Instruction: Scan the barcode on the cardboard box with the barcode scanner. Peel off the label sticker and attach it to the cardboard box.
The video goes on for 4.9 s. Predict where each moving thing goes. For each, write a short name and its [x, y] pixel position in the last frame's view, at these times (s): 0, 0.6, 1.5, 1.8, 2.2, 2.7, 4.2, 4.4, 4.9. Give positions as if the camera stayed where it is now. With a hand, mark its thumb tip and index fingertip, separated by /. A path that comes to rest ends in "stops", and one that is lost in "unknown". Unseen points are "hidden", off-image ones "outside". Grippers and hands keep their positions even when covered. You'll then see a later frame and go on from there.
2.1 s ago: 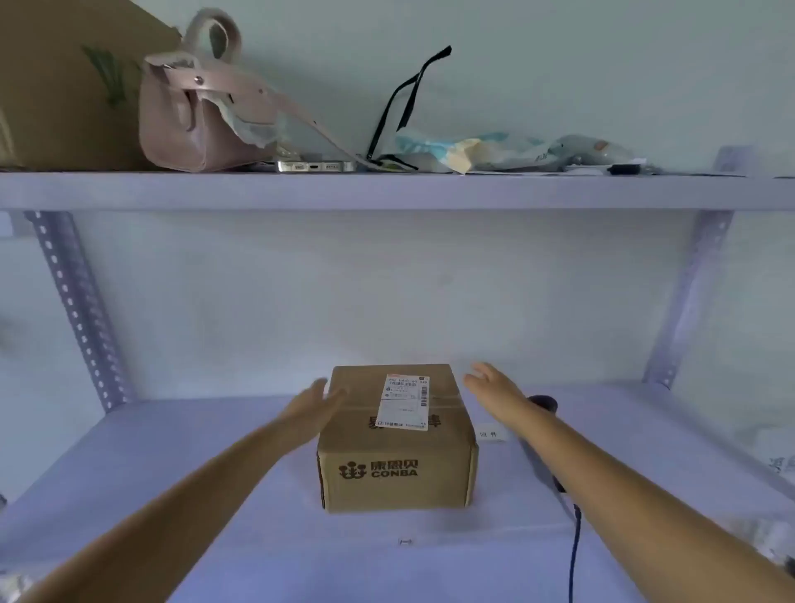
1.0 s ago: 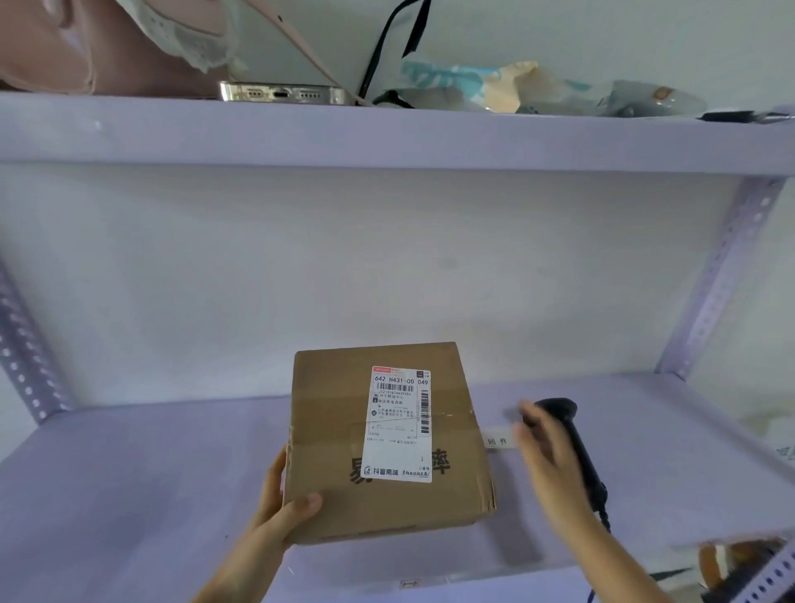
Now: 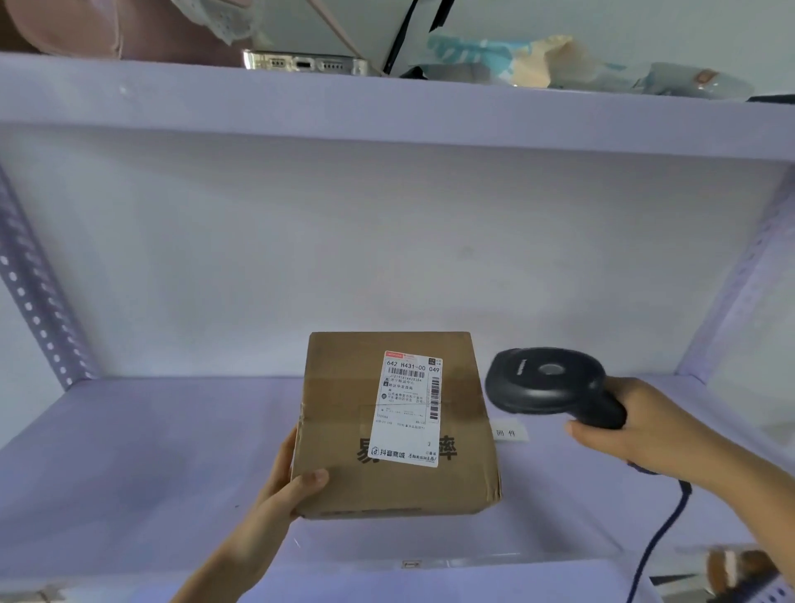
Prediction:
brown cardboard box: [395, 424] [394, 425] [395, 424] [395, 424] [396, 423] [398, 423] [397, 440] stops
black barcode scanner: [574, 394] [505, 397] [572, 362] [587, 421] [569, 430] [553, 427] [542, 403] stops
white label sticker: [508, 431] [508, 431] [508, 431] [508, 431] [508, 431] [508, 431] [491, 427] [491, 428] [502, 398]
left hand: [333, 482]/[325, 415] [331, 489]/[324, 417] [331, 487]/[324, 417] [331, 483]/[325, 419] [334, 482]/[325, 419] [333, 481]/[326, 417] [328, 442]/[337, 420] stops
right hand: [569, 426]/[584, 429] [530, 417]/[531, 426] [559, 377]/[570, 377] [572, 412]/[579, 428] [555, 422]/[563, 436] [549, 425]/[555, 439] [500, 431]/[500, 444] [502, 429]/[496, 432] [509, 400]/[514, 415]

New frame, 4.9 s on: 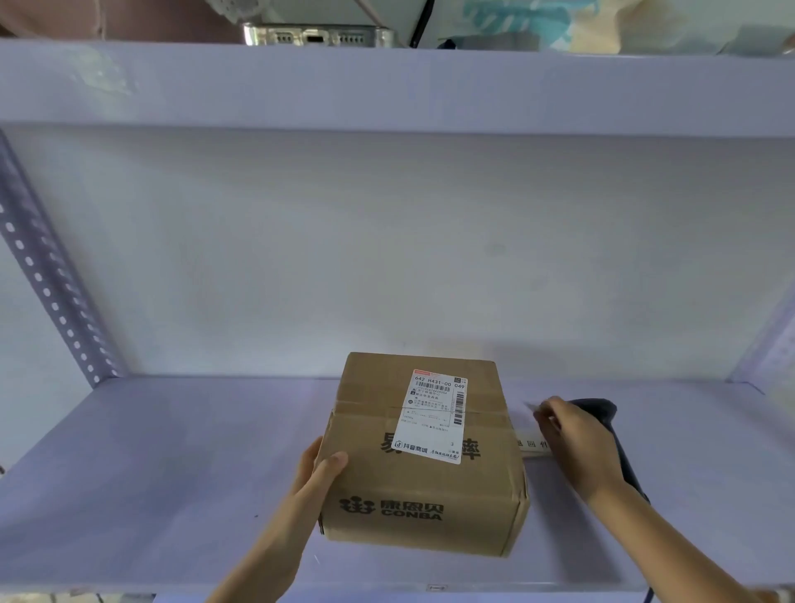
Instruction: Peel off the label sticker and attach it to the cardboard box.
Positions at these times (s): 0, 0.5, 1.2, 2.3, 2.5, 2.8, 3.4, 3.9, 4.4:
white label sticker: [535, 408] [452, 413] [451, 428] [454, 441] [442, 449] [440, 456] [460, 394] [434, 416] [447, 406]
small white backing paper: hidden hidden hidden hidden hidden hidden [248, 458] [260, 495] [260, 495]
left hand: [347, 458]/[340, 435] [455, 436]/[458, 444] [432, 468]/[446, 467] [442, 462]/[445, 457] [433, 445]/[436, 455] [433, 454]/[441, 472] [240, 464]/[237, 477] [231, 458]/[240, 458] [421, 418]/[451, 426]
right hand: [543, 411]/[549, 428] [457, 414]/[450, 410] [456, 426]/[445, 423] [454, 437]/[445, 433] [439, 455]/[430, 435] [448, 459]/[438, 457] [493, 389]/[486, 403] [471, 410]/[461, 423] [431, 422]/[431, 429]

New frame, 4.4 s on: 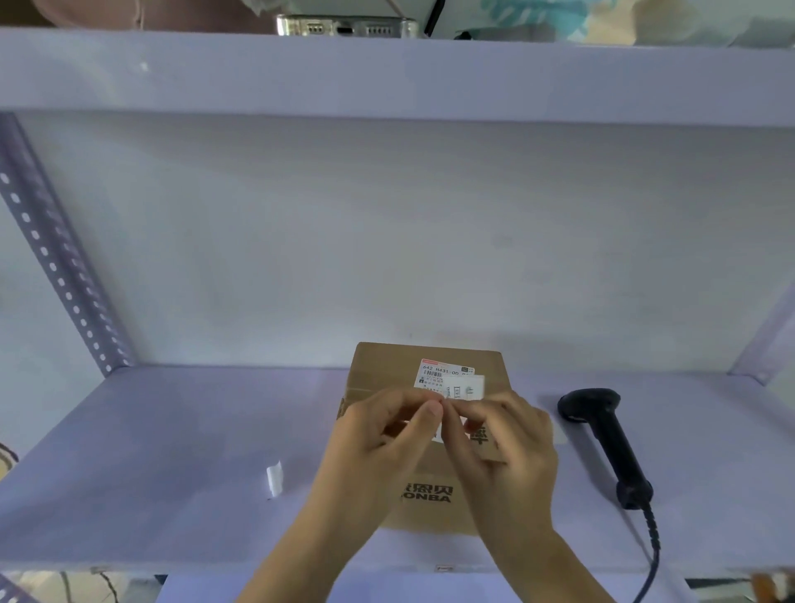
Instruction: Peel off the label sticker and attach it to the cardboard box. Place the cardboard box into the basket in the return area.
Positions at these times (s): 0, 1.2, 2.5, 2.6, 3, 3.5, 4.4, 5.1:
brown cardboard box: [425, 439] [425, 439] [425, 439] [425, 439] [425, 439] [421, 439] [634, 485] outside
white label sticker: [460, 389] [428, 343] [428, 351] [429, 352] [428, 353] [423, 347] [657, 352] outside
left hand: [434, 401]/[463, 408] [406, 335]/[406, 348] [417, 359]/[422, 348] [414, 356]/[412, 352] [367, 393]/[345, 379] [369, 436]/[365, 401] [529, 537]/[484, 402] outside
right hand: [443, 405]/[442, 413] [445, 336]/[449, 352] [452, 365]/[436, 345] [454, 366]/[442, 346] [507, 405]/[523, 370] [472, 433]/[483, 401] [699, 599]/outside unknown

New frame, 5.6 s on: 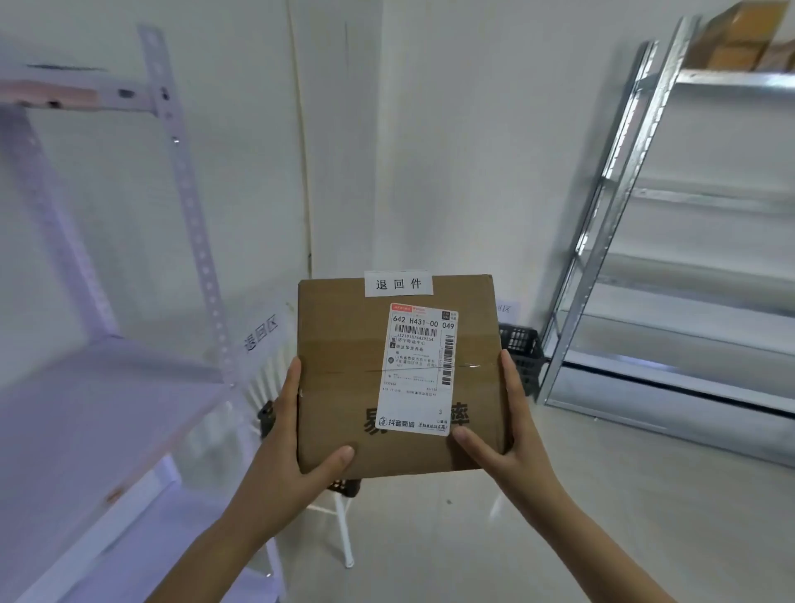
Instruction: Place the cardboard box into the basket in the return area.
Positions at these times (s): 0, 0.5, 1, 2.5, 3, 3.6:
brown cardboard box: [401, 375] [463, 344] [428, 294] [350, 369] [336, 407] [329, 412]
white label sticker: [399, 283] [473, 265] [431, 233] [332, 336] [316, 378] [309, 384]
left hand: [354, 444]/[287, 355] [431, 391]/[391, 320] [414, 318]/[375, 273] [362, 373]/[331, 381] [343, 411]/[314, 424] [336, 416]/[311, 428]
right hand: [453, 434]/[501, 352] [512, 384]/[551, 321] [463, 311]/[487, 270] [379, 351]/[363, 337] [360, 387]/[348, 376] [352, 390]/[342, 384]

